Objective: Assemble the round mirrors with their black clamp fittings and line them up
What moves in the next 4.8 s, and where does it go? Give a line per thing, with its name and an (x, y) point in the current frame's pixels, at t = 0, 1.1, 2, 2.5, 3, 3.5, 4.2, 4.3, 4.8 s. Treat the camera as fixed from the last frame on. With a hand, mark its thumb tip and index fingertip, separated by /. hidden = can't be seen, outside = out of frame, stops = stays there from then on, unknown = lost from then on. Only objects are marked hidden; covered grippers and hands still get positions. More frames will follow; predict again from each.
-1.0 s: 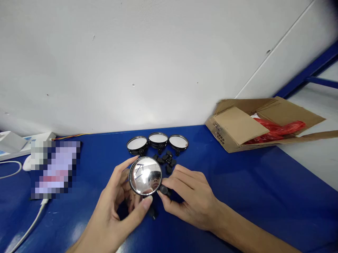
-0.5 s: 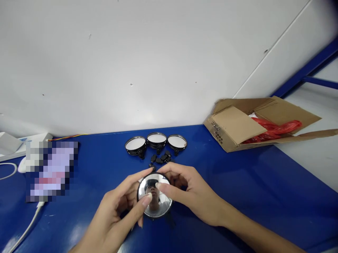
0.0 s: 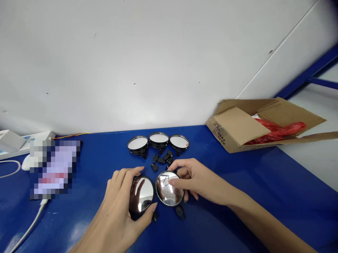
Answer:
round mirror with black clamp: (170, 188) (161, 188) stops
round mirror with black clamp: (141, 195) (137, 200) (134, 205) stops
left hand: (148, 197)/(145, 171) (142, 200)/(147, 176) (152, 222)/(164, 223) unknown
right hand: (167, 182)/(168, 178) (163, 177)/(164, 173) (186, 152)/(181, 146) (187, 152)/(182, 147) (188, 152)/(183, 147) (186, 149)/(184, 148) (187, 145)/(186, 151) (189, 146)/(187, 151) (192, 147)/(188, 154)

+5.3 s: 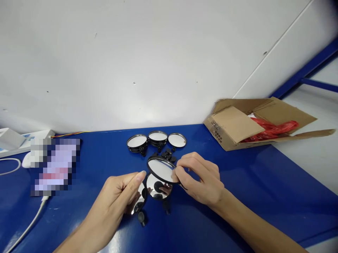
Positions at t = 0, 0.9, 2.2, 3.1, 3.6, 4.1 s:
round black-rimmed mirror: (162, 170) (164, 191) (136, 182) (137, 184) (137, 185) (137, 188)
black clamp fitting: hidden hidden hidden (166, 165) (163, 172) (162, 176)
left hand: (140, 173)/(124, 199) (139, 163)/(139, 187) (147, 186)/(142, 164) (149, 190)/(144, 162) (147, 189)/(142, 163) (142, 188)/(141, 165)
right hand: (176, 164)/(175, 174) (182, 171)/(174, 181) (170, 162)/(172, 163) (165, 167)/(163, 164) (161, 172)/(161, 171) (159, 178)/(163, 184)

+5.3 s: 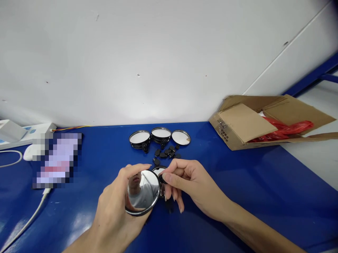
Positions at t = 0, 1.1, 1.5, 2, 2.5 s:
round black-rimmed mirror: (142, 192) (185, 171) (190, 181) stops
black clamp fitting: (164, 179) (202, 196) (198, 207) hidden hidden
left hand: (144, 191)/(144, 167) (153, 192)/(146, 151) (137, 167)/(133, 159) (136, 172)/(136, 166) (136, 172)/(136, 171)
right hand: (161, 178)/(166, 184) (195, 193)/(198, 200) (196, 199)/(200, 211) (178, 212)/(171, 197) (170, 210)/(161, 205)

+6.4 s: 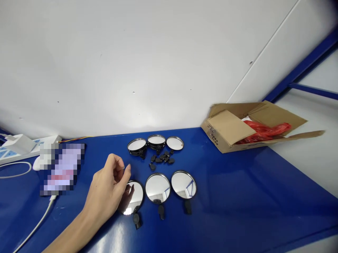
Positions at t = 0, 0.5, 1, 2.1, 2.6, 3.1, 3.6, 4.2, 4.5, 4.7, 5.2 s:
round black-rimmed mirror: (175, 143) (175, 143) (175, 143) (173, 143) (141, 202) (131, 180) (130, 180) (136, 185) (136, 186) (136, 186) (134, 184)
black clamp fitting: hidden hidden hidden hidden hidden (172, 159) (175, 158) (167, 180) (165, 179) (164, 181) (159, 180)
left hand: (130, 164)/(121, 171) (130, 164)/(123, 166) (128, 163)/(122, 164) (136, 169)/(139, 162) (142, 213)/(153, 168) (131, 180)/(136, 161) (142, 182)/(136, 164) (140, 187)/(143, 165) (139, 185)/(140, 166) (137, 183)/(140, 166) (133, 179)/(138, 164)

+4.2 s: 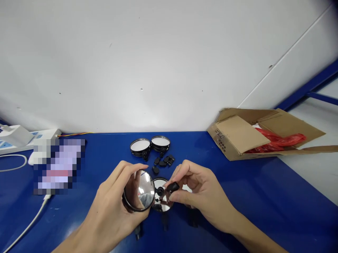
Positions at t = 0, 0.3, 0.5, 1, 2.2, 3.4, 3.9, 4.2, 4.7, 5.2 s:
round black-rimmed mirror: (139, 190) (138, 191) (139, 192) (136, 189) (137, 197) (169, 168) (176, 176) (180, 181) (189, 191) (189, 191)
black clamp fitting: (173, 188) (171, 187) (169, 188) (164, 186) (161, 190) (190, 184) (192, 196) (194, 203) (196, 217) (196, 217)
left hand: (143, 193)/(148, 169) (142, 191)/(145, 170) (140, 189)/(145, 171) (136, 184)/(143, 168) (148, 193)/(144, 176) (140, 183)/(139, 155) (139, 178)/(135, 162) (138, 176)/(134, 162) stops
right hand: (167, 199)/(176, 184) (162, 196)/(170, 185) (159, 197)/(172, 187) (162, 187)/(157, 180) (160, 191)/(156, 184) (186, 185)/(187, 185) unknown

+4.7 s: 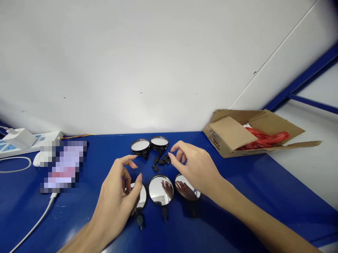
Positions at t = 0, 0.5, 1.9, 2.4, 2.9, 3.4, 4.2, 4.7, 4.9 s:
round black-rimmed mirror: (159, 141) (163, 138) (135, 177) (135, 178) (136, 182) (138, 185) (142, 189) (142, 187) (144, 179)
black clamp fitting: hidden hidden (169, 158) (178, 150) (160, 177) (160, 182) (161, 184) (161, 189) (164, 184)
left hand: (140, 172)/(136, 160) (139, 172)/(136, 160) (141, 177)/(141, 161) (139, 179)/(141, 161) (144, 181)/(144, 159) (145, 183)/(145, 166) (149, 187)/(149, 169) (144, 193)/(153, 168) (150, 190)/(147, 157)
right hand: (172, 154)/(176, 157) (167, 142)/(171, 150) (173, 158)/(170, 159) (178, 152)/(176, 150) (161, 181)/(157, 174) (160, 188)/(156, 180) (161, 189)/(157, 182) (160, 193)/(156, 186) (162, 188)/(160, 181)

